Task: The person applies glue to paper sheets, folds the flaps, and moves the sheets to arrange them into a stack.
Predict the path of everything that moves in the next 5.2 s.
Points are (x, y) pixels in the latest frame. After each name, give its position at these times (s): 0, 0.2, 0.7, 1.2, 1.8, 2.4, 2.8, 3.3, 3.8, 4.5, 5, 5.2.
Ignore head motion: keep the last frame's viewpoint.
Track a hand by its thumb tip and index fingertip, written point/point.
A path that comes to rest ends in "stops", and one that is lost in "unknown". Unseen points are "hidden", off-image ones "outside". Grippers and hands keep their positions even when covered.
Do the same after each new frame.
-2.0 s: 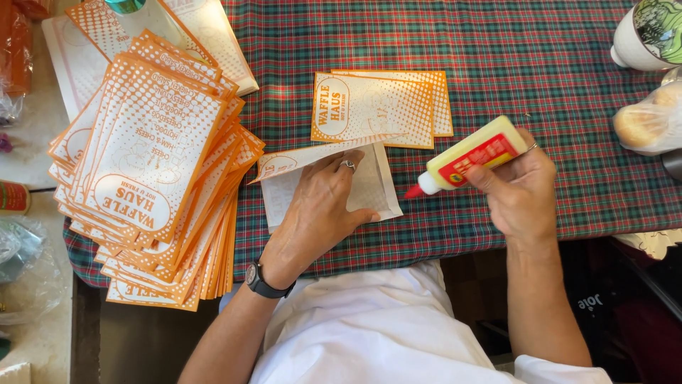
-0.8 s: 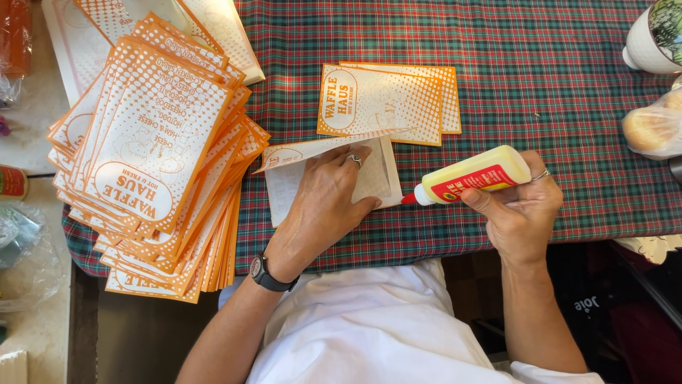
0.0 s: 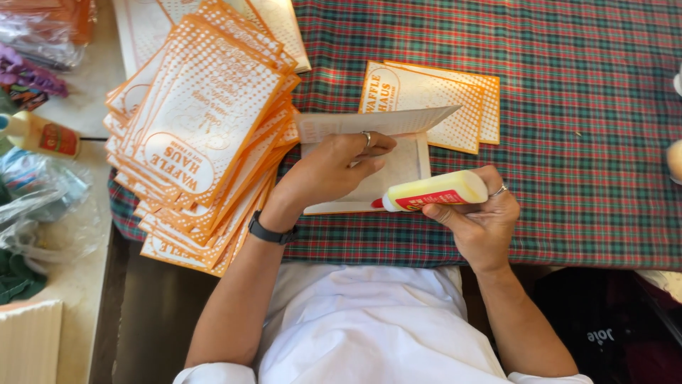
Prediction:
white glue bottle with red label and tip: (437, 192) (399, 198) (396, 184) (509, 165) (514, 159) stops
left hand: (380, 161)/(393, 143) (379, 146)/(392, 140) (376, 142)/(391, 140) (362, 237)/(367, 239) (337, 211)/(339, 206) (335, 211)/(339, 207) (335, 212)/(339, 207) (334, 209)/(338, 205) (352, 197)/(342, 202) (312, 162)/(297, 137) (379, 206)/(323, 148) (399, 269)/(385, 177)
right hand: (429, 205)/(456, 186) (395, 210)/(420, 190) (388, 201)/(412, 173) (514, 158)/(535, 136) (422, 205)/(413, 203) (420, 206)/(412, 204) (420, 207)/(414, 206) (425, 201)/(419, 198) (430, 206)/(416, 137) (423, 206)/(410, 140) (436, 231)/(422, 149) (459, 166)/(454, 121)

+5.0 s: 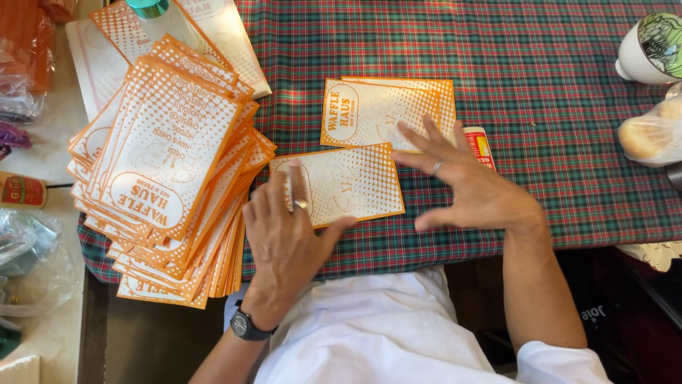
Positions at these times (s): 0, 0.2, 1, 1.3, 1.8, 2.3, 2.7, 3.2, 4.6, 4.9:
orange and white Waffle Haus paper sheet: (337, 186) (338, 188) (166, 155) (161, 156) (161, 156) (161, 156) (161, 156) (176, 158) (193, 158) (190, 163)
orange and white Waffle Haus paper sheet: (380, 114) (380, 114) (357, 185) (356, 179) (358, 179) (366, 179) (361, 185) (357, 184) stops
left hand: (356, 216)/(294, 167) (385, 276)/(358, 187) (148, 159)/(85, 120) (355, 213)/(352, 180) (375, 221)/(367, 190) (251, 162)/(240, 144) (184, 150)/(161, 118) (192, 144)/(168, 115) (227, 151)/(182, 109) (341, 226)/(327, 216)
right hand: (415, 234)/(391, 156) (430, 167)/(419, 126) (424, 202)/(399, 198) (453, 182)/(432, 167) (446, 189)/(424, 174) (423, 188)/(397, 173) (436, 188)/(391, 154) (419, 182)/(390, 156) (435, 176)/(397, 140) (432, 171)/(396, 133)

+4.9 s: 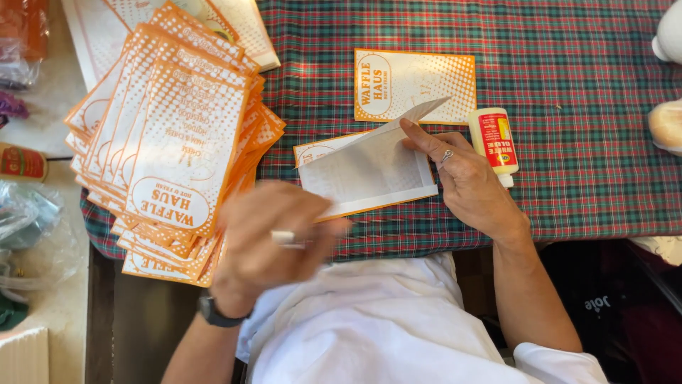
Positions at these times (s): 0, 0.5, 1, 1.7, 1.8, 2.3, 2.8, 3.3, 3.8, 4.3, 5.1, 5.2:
orange and white Waffle Haus paper sheet: (365, 171) (374, 163) (388, 166) (383, 159) stops
left hand: (346, 223)/(330, 211) (329, 182)/(338, 180) (337, 189)/(333, 191) (340, 198)/(327, 210) (341, 199)/(326, 209) (343, 202)/(331, 202) (344, 204)/(331, 203) (341, 202)/(326, 208) (341, 206)/(326, 206) (349, 223)/(331, 205) stops
right hand: (443, 163)/(407, 121) (380, 225)/(359, 204) (392, 228)/(377, 209) (360, 247)/(351, 216) (360, 248)/(350, 216) (359, 248)/(351, 217) (361, 247)/(352, 220) (358, 247)/(346, 220) (358, 246)/(349, 222) (365, 248)/(350, 225) (378, 242)/(372, 207) (378, 241)/(372, 206)

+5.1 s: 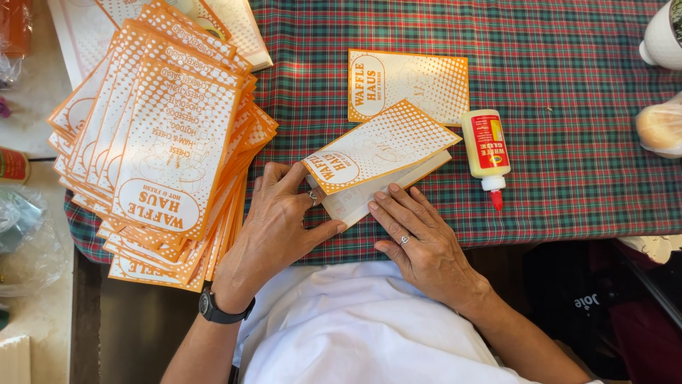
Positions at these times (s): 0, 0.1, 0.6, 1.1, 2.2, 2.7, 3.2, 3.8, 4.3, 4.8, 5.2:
orange and white Waffle Haus paper sheet: (380, 158) (380, 157) (380, 158) (379, 159) (379, 159) (379, 160) (382, 158) (381, 163) (379, 160) (374, 162) (361, 165)
left hand: (343, 226)/(323, 202) (344, 225)/(322, 201) (344, 226)/(321, 204) (343, 226)/(321, 204) (342, 224)/(361, 195) (367, 210)/(332, 196) (368, 211)/(339, 185) (365, 209)/(363, 172) (371, 211)/(350, 147) (360, 217)/(348, 155) (365, 203)/(331, 185)
right hand: (373, 241)/(367, 206) (373, 240)/(367, 205) (379, 238)/(373, 201) (399, 225)/(390, 188) (377, 260)/(360, 215) (363, 279)/(348, 227) (390, 256)/(388, 200) (429, 206)/(453, 162) (422, 215)/(421, 184) (416, 216)/(417, 182) (404, 233)/(401, 195)

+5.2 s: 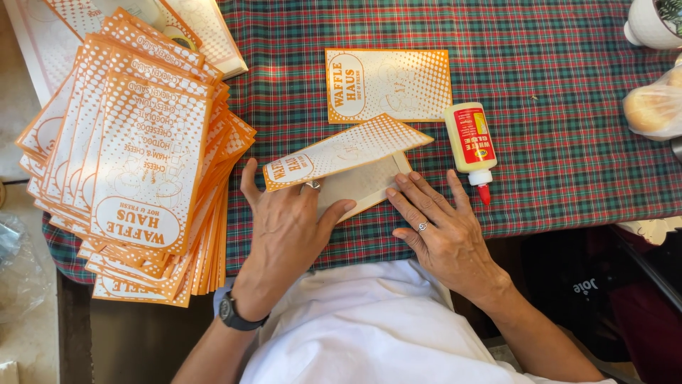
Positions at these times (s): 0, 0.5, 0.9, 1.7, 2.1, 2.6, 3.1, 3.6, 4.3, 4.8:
left hand: (350, 201)/(316, 185) (356, 202)/(320, 182) (353, 204)/(331, 179) (345, 209)/(333, 171) (302, 203)/(304, 203) (295, 197)/(303, 189) (295, 212)/(310, 198) (305, 218)/(308, 203) (310, 222)/(311, 197) (312, 222)/(306, 203)
right hand: (390, 229)/(385, 191) (389, 228)/(383, 190) (389, 228)/(377, 196) (385, 231)/(381, 203) (351, 250)/(345, 217) (330, 271)/(286, 237) (338, 270)/(319, 220) (343, 265)/(315, 220) (347, 264)/(314, 221) (350, 258)/(333, 214)

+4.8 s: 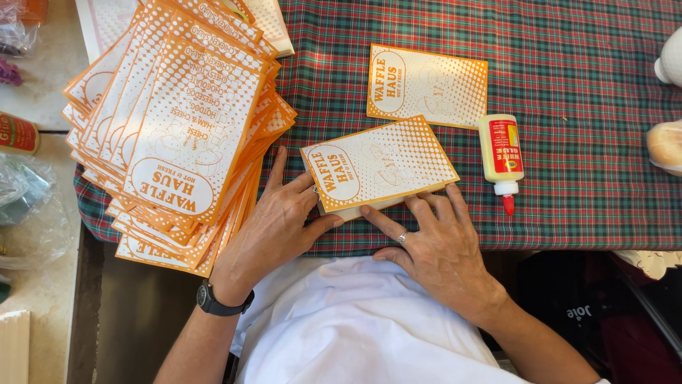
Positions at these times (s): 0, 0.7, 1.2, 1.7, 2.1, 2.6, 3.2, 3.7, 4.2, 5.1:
white glue bottle with red label and tip: (502, 150) (502, 150) (502, 150) (502, 150) (502, 150) (502, 159) (496, 138) (487, 118) (507, 180) (447, 197)
orange and white Waffle Haus paper sheet: (379, 166) (382, 166) (381, 169) (381, 168) (378, 171) (366, 171) (367, 163) (366, 161) (366, 159) (368, 150)
left hand: (341, 215)/(338, 196) (323, 211)/(377, 209) (338, 216)/(343, 201) (319, 206)/(343, 189) (362, 192)/(366, 142) (407, 177)/(404, 149) (416, 194)/(401, 138) (417, 210)/(396, 141) (424, 227)/(398, 138) (400, 170)/(404, 143)
right hand: (371, 255)/(363, 210) (427, 230)/(453, 186) (377, 243)/(370, 219) (330, 273)/(328, 227) (337, 273)/(337, 239) (495, 167)/(530, 141) (479, 150)/(515, 122) (474, 127)/(507, 105) (493, 192)/(521, 165) (438, 211)/(462, 185)

